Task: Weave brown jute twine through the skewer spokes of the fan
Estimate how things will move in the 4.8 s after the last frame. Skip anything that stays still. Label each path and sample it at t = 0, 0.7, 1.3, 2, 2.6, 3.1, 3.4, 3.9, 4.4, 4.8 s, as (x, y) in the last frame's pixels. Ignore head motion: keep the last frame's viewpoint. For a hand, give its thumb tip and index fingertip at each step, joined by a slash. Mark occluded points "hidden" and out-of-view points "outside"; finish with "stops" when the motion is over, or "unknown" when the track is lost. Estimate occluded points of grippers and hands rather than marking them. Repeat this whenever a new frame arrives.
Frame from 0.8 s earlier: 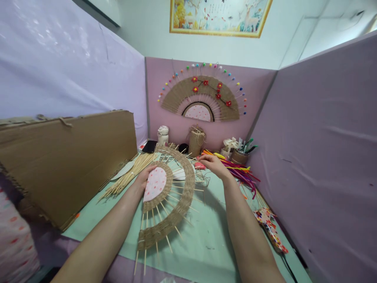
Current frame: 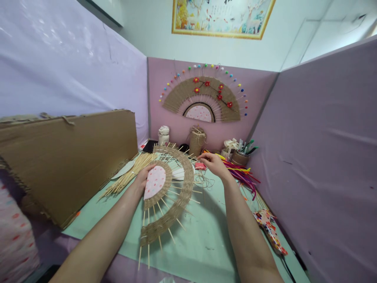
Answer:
semicircular skewer fan with pink dotted center: (169, 185) (170, 184) (170, 183) (171, 180) (170, 176) (170, 176) (172, 176) (173, 175) (180, 170) (180, 167)
left hand: (157, 167)/(162, 167) (157, 165)/(161, 167) (157, 166)/(160, 166) (155, 164)/(157, 162) (153, 162)/(153, 160) (153, 163)/(155, 161) (155, 165)/(159, 164) (156, 166)/(159, 165) (164, 171)/(168, 166) (166, 173)/(169, 167)
right hand: (201, 159)/(198, 160) (196, 166)/(194, 166) (199, 165)/(197, 165) (200, 161)/(198, 163) (199, 160)/(198, 161) (197, 163)/(193, 162) (196, 163)/(192, 162) (195, 161)/(191, 162) (201, 154)/(198, 157) (203, 152)/(199, 154)

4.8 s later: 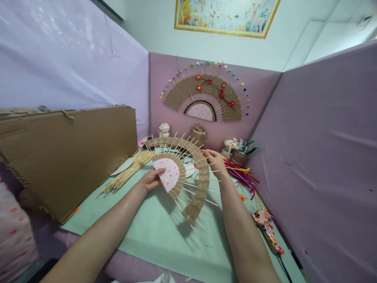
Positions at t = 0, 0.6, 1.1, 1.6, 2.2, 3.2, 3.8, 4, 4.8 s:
semicircular skewer fan with pink dotted center: (180, 165) (175, 162) (175, 161) (175, 161) (174, 160) (171, 157) (170, 155) (169, 154) (166, 152)
left hand: (166, 170)/(169, 165) (162, 167)/(164, 161) (162, 166)/(164, 160) (161, 165)/(164, 159) (161, 165)/(163, 159) (159, 162)/(160, 156) (158, 161)/(159, 154) (158, 161)/(159, 154) (156, 160)/(156, 153)
right hand: (204, 151)/(199, 152) (208, 155)/(204, 153) (208, 155)/(204, 155) (206, 159)/(201, 157) (207, 159)/(203, 158) (210, 158)/(206, 158) (204, 162)/(201, 161) (204, 162)/(201, 162) (206, 159)/(204, 161)

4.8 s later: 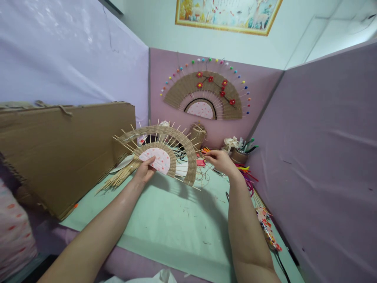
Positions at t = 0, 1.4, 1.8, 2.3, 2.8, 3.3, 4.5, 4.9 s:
semicircular skewer fan with pink dotted center: (165, 149) (165, 149) (169, 147) (180, 146) (173, 147) stops
strand of brown jute twine: (205, 171) (204, 174) (207, 173) (218, 171) (212, 176) (214, 177) (209, 177) (207, 175)
left hand: (155, 157)/(155, 151) (155, 158)/(156, 151) (160, 155)/(159, 149) (175, 154)/(173, 149) (169, 156)/(167, 150) (168, 157)/(166, 151) (168, 155)/(167, 149) (176, 159)/(177, 157)
right hand: (205, 157)/(204, 159) (198, 165)/(195, 165) (200, 161)/(199, 162) (215, 159)/(214, 161) (214, 160)/(216, 166) (215, 163)/(220, 170) (205, 160)/(201, 157) (208, 157)/(208, 153)

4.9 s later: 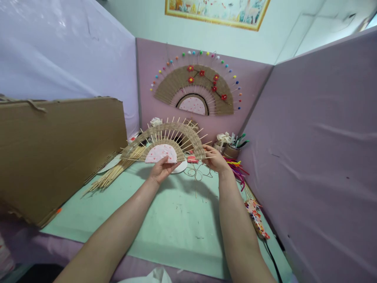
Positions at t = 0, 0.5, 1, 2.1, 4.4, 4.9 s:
semicircular skewer fan with pink dotted center: (165, 142) (163, 143) (160, 143) (160, 143) (149, 118) (156, 133)
strand of brown jute twine: (200, 171) (200, 171) (200, 169) (199, 168) (221, 167) (196, 187)
left hand: (168, 157)/(169, 154) (167, 157)/(165, 156) (167, 157)/(167, 154) (165, 156)/(165, 153) (164, 145)/(167, 149) (172, 156)/(178, 160)
right hand: (200, 153)/(200, 149) (207, 154)/(203, 153) (210, 155)/(210, 158) (202, 154)/(201, 157) (263, 168)/(271, 165) (195, 166)/(190, 163)

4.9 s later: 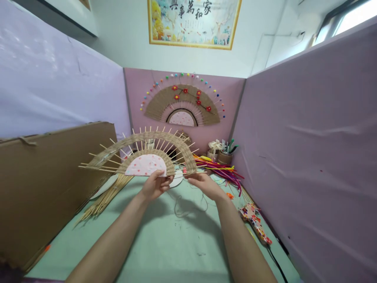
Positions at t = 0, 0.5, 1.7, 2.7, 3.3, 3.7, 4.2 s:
semicircular skewer fan with pink dotted center: (147, 152) (146, 160) (150, 161) (152, 160) (154, 160) (153, 162) (160, 165)
strand of brown jute twine: (191, 200) (186, 195) (192, 204) (198, 202) (199, 199) (199, 198) (196, 197)
left hand: (165, 172)/(171, 175) (164, 177)/(171, 176) (158, 177)/(169, 170) (162, 181)/(171, 180) (165, 183)/(174, 182) (159, 181)/(169, 178) (162, 183)/(173, 180)
right hand: (188, 179)/(183, 177) (182, 175)/(182, 178) (186, 185)/(186, 193) (196, 186)/(200, 193) (195, 183)/(199, 190) (198, 180)/(198, 187) (195, 179)/(194, 184)

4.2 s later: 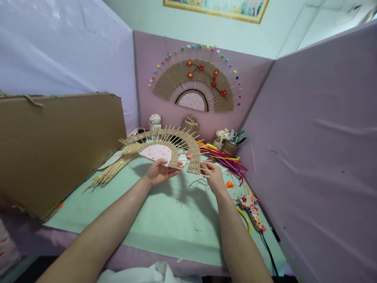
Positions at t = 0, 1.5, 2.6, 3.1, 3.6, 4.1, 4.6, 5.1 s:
semicircular skewer fan with pink dotted center: (166, 145) (165, 142) (172, 147) (175, 156) (176, 158) (176, 157) (176, 157) (175, 153)
left hand: (167, 163)/(179, 162) (164, 162)/(174, 164) (164, 165)/(175, 167) (173, 166)/(182, 166) (188, 176)/(202, 180) (187, 177)/(199, 176) (181, 168)/(192, 170) (169, 160)/(174, 157)
right hand: (201, 163)/(199, 168) (206, 164)/(206, 166) (198, 165)/(198, 167) (202, 164)/(203, 156) stops

